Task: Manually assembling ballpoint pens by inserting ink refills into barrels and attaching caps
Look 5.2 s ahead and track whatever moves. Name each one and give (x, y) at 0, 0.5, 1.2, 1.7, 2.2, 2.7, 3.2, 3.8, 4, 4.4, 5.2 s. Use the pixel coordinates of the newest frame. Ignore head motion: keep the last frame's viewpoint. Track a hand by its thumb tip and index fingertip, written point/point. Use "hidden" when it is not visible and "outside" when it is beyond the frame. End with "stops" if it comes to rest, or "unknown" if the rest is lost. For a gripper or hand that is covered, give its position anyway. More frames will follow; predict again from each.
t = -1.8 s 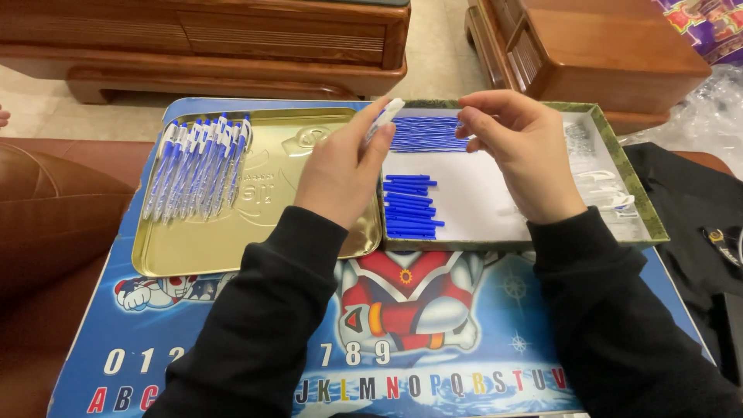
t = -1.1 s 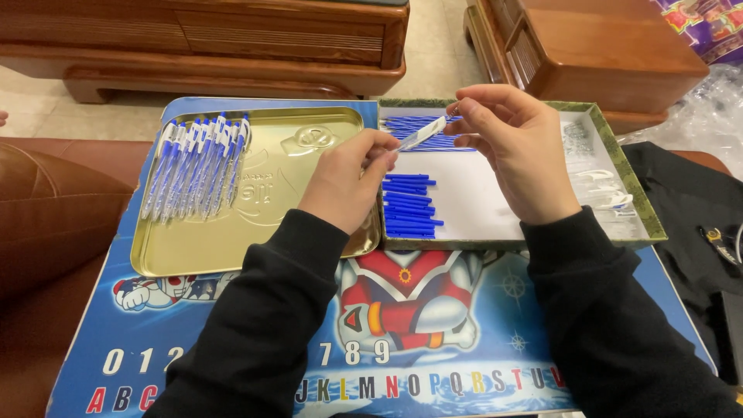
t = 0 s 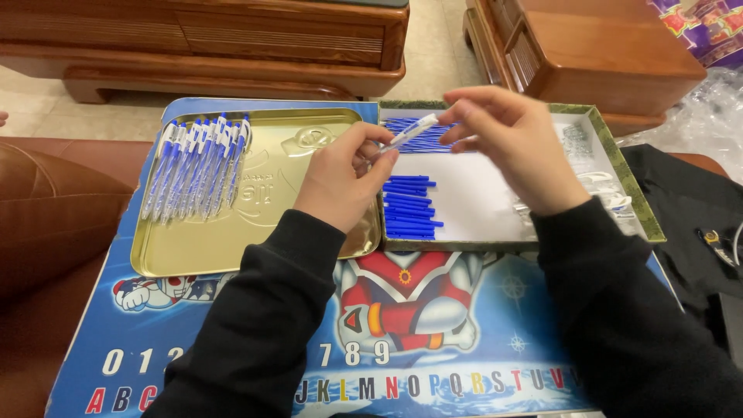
clear pen barrel with white clip: (397, 140) (383, 129) (376, 128) (373, 128) (392, 138) (394, 140) (394, 138) (374, 129) (374, 129) (374, 128) (380, 130)
thin blue ink refill: hidden hidden (426, 158) (459, 145) (508, 68) (503, 60) (494, 67) hidden hidden hidden hidden
blue pen plunger tube: (407, 178) (407, 178) (407, 178) (407, 178) (407, 178) (407, 178) (407, 178) (407, 178) (407, 179) (411, 178) (472, 87)
left hand: (394, 155)/(394, 146) (375, 140)/(382, 136) (376, 140)/(377, 134) (370, 142)/(371, 135) (389, 152)/(389, 142) (393, 153)/(393, 143) (390, 151)/(393, 140) (373, 141)/(374, 131) stops
right hand: (456, 109)/(443, 101) (485, 134)/(485, 133) (450, 170)/(454, 162) (461, 136)/(442, 127) (518, 51)/(511, 57) (519, 48)/(505, 50) (509, 51)/(498, 55) (404, 179)/(399, 176) (404, 182)/(399, 177) (414, 183)/(407, 179) (476, 78)/(478, 73)

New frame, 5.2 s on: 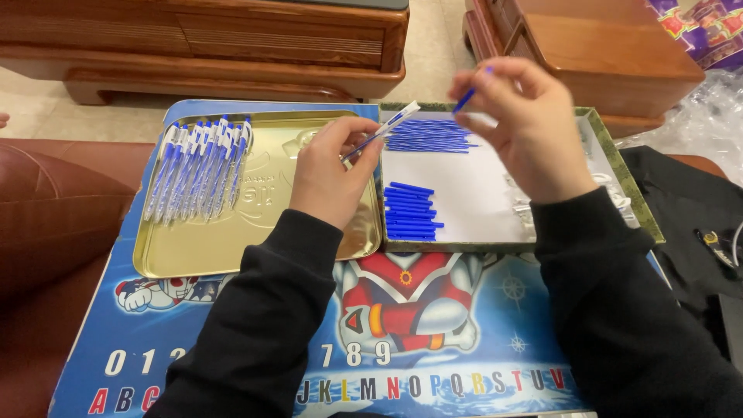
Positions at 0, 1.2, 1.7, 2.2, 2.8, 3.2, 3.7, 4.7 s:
clear pen barrel with white clip: (381, 132) (391, 132) (390, 137) (391, 138) (396, 146) (398, 148) (400, 143) (168, 141)
blue pen plunger tube: (471, 91) (454, 89) (436, 106) (424, 124) hidden hidden hidden hidden
left hand: (379, 143)/(378, 133) (388, 143)/(389, 129) (385, 146)/(389, 135) (383, 149)/(386, 136) (382, 153)/(385, 145) (384, 157)/(387, 126) (381, 151)/(388, 142) (162, 148)/(163, 149)
right hand: (475, 81)/(477, 76) (465, 83)/(461, 73) (438, 103)/(438, 93) (441, 127)/(427, 111) (458, 161)/(453, 122) (442, 171)/(432, 127) (458, 162)/(442, 120) (467, 159)/(451, 121)

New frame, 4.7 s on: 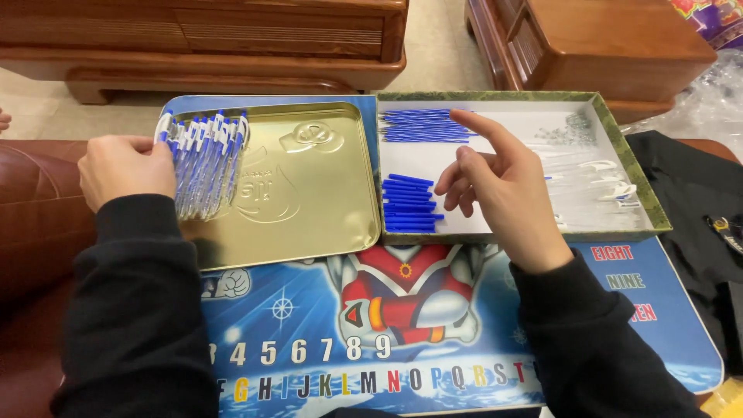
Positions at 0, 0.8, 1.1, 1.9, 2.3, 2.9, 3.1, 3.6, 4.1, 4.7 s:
clear pen barrel with white clip: (161, 139) (154, 170) (154, 170) hidden hidden hidden hidden hidden hidden hidden
clear pen barrel with white clip: hidden hidden hidden hidden hidden hidden hidden (582, 167) (494, 104) (314, 120)
left hand: (158, 147)/(159, 147) (398, 166)/(401, 164) (396, 167)/(400, 168) (394, 168)/(397, 169) (396, 169)/(399, 170) (397, 170)/(400, 169) (397, 169)/(400, 170) (396, 168)/(401, 171) (406, 162)/(403, 159) (328, 115)/(336, 127)
right hand: (464, 151)/(448, 111) (481, 185)/(477, 174) (498, 174)/(493, 167) (531, 190)/(528, 186) (538, 190)/(545, 188) (550, 185)/(550, 175) (546, 183)/(542, 170) (545, 182)/(539, 167) (506, 96)/(502, 92) (506, 102)/(510, 109)

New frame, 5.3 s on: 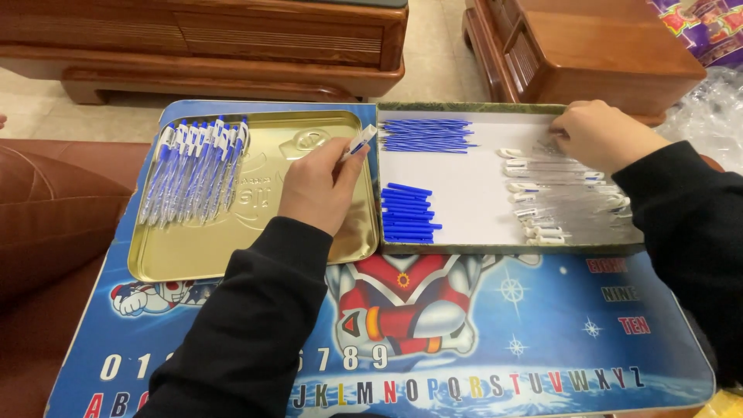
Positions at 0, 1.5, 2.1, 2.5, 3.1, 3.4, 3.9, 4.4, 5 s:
clear pen barrel with white clip: (352, 151) (352, 152) (352, 151) (351, 151) (351, 147) (349, 144) (350, 144) (351, 143) (372, 143)
left hand: (364, 154)/(359, 164) (363, 152)/(353, 172) (363, 153)/(355, 170) (363, 152)/(351, 175) (366, 150)/(360, 145) (358, 143)/(355, 141) (357, 143)/(358, 148) (360, 145)/(359, 149) (375, 147)/(374, 144)
right hand: (560, 133)/(562, 148) (568, 130)/(571, 140) (565, 130)/(554, 124) (567, 131)/(559, 129) (580, 107)/(585, 112) (567, 117)/(567, 122) (582, 122)/(562, 123) (535, 143)/(545, 147) (560, 76)/(561, 55)

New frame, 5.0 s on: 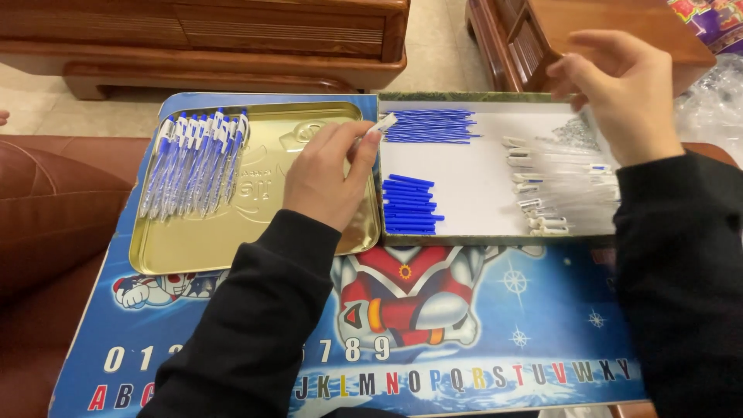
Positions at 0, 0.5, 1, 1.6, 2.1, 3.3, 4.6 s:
clear pen barrel with white clip: (371, 134) (377, 127) (391, 137) (389, 138) (379, 148) (384, 145) (382, 143)
small metal spring: (558, 55) (463, 99) (435, 114) hidden hidden hidden hidden
thin blue ink refill: hidden hidden hidden hidden hidden (427, 138) (479, 81)
left hand: (374, 137)/(373, 134) (390, 143)/(374, 119) (387, 149)/(379, 115) (387, 150)/(371, 104) (382, 155)/(363, 154) (387, 155)/(378, 149) (386, 152)/(379, 148)
right hand: (564, 62)/(565, 40) (466, 98)/(467, 91) (441, 116)/(439, 110) (431, 123)/(426, 118) (442, 138)/(447, 137) (441, 137)/(429, 128) (450, 93)/(445, 101)

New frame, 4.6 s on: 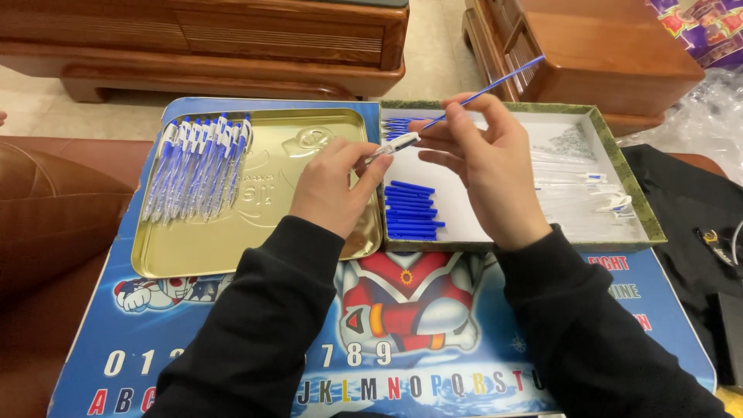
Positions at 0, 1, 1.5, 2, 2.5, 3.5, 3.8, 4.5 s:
clear pen barrel with white clip: (383, 151) (373, 147) (374, 152) (400, 165) (387, 159) (392, 159) (393, 159) (388, 157)
blue pen plunger tube: (412, 187) (412, 187) (411, 187) (434, 157) (463, 117) (450, 112) (450, 116) (444, 125)
left hand: (387, 160)/(380, 156) (382, 155)/(372, 144) (383, 160)/(373, 149) (407, 175)/(401, 163) (393, 163)/(391, 148) (400, 168)/(394, 155) (399, 167)/(393, 156) (395, 164)/(387, 153)
right hand: (451, 105)/(445, 112) (433, 179)/(429, 176) (424, 190)/(423, 188) (415, 162)/(413, 148) (476, 99)/(474, 108) (432, 134)/(427, 123) (433, 138)/(440, 116) (428, 139)/(420, 131)

